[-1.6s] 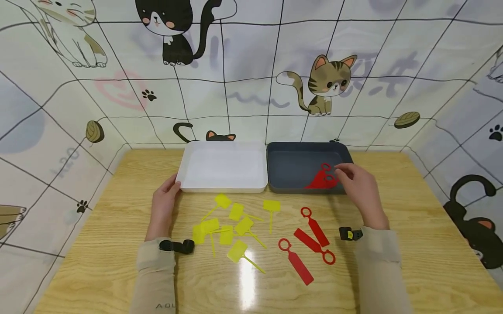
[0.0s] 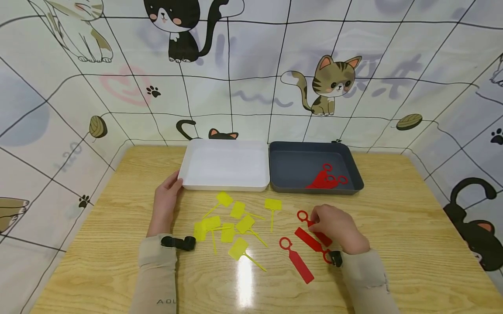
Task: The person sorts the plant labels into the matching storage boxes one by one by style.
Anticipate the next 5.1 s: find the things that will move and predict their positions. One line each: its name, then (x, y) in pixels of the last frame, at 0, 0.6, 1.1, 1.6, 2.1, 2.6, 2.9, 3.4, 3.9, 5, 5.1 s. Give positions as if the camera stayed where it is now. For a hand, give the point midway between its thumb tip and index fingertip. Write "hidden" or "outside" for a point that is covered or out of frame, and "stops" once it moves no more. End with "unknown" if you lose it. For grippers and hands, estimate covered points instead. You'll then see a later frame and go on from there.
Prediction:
red ring-top plant label: (316, 229) (316, 229) (317, 223) (314, 211) (313, 199) (310, 181) (311, 175) (317, 170) (314, 170) (300, 180) (299, 180)
right hand: (314, 227) (315, 227) (314, 222) (313, 208) (318, 196) (315, 180) (314, 175) (321, 169) (318, 169) (303, 180) (302, 180)

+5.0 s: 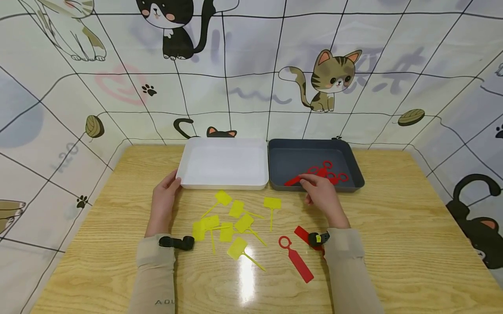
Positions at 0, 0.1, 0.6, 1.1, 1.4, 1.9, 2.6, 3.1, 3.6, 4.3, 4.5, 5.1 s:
right hand: (302, 178) (302, 179) (300, 181) (297, 183) (296, 183) (296, 183) (299, 178) (300, 182) (303, 202) (301, 220) (303, 224) (304, 238)

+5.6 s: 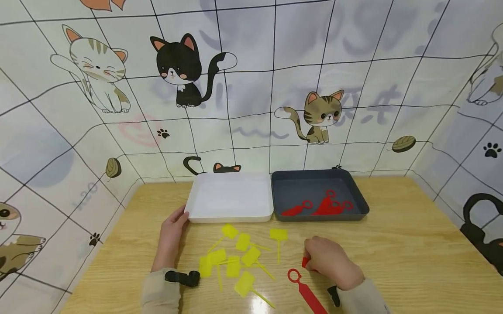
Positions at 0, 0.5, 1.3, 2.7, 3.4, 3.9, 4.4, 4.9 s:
red ring-top plant label: (308, 263) (314, 269) (305, 231) (301, 194) (296, 196) (292, 197) stops
right hand: (312, 265) (303, 254) (305, 218) (311, 194) (306, 199) (302, 202) (302, 202) (298, 201)

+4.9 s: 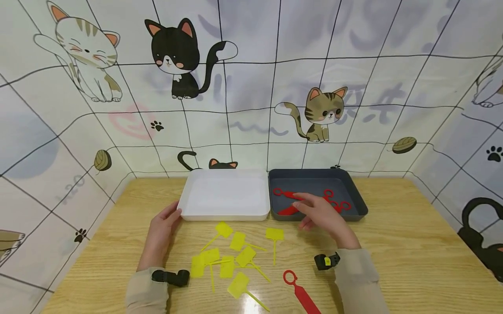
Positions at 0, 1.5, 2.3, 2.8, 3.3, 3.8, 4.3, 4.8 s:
red ring-top plant label: (303, 297) (303, 297) (304, 298) (303, 299) (303, 300) (302, 295) (299, 270) (296, 215)
right hand: (296, 200) (291, 255) (293, 279) (290, 282) (290, 282) (290, 277) (294, 248) (309, 201)

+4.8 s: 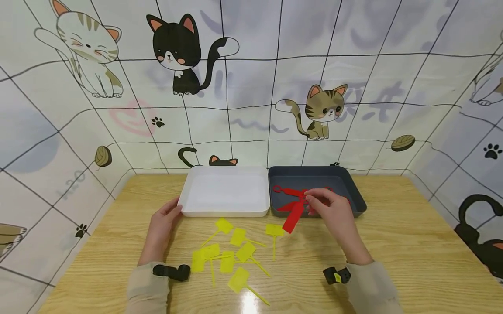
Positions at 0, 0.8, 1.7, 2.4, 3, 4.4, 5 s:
red ring-top plant label: (296, 211) (301, 184) (307, 187) stops
right hand: (309, 197) (321, 183) (321, 187) (321, 190) (320, 190) (364, 182) (367, 195)

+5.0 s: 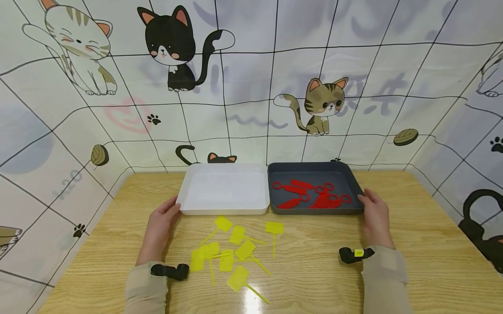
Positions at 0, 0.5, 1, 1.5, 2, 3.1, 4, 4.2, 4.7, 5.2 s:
yellow T-shaped plant label: (274, 230) (274, 230) (274, 230) (274, 230) (274, 230) (277, 236) (279, 250) (278, 249) (269, 249) (268, 251)
left hand: (182, 199) (181, 200) (182, 199) (199, 191) (266, 221) (278, 249) (280, 249) (277, 249) (271, 249) (268, 252)

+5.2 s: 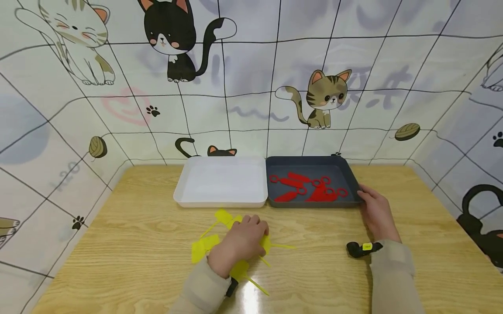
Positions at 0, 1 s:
left hand: (268, 245) (267, 232)

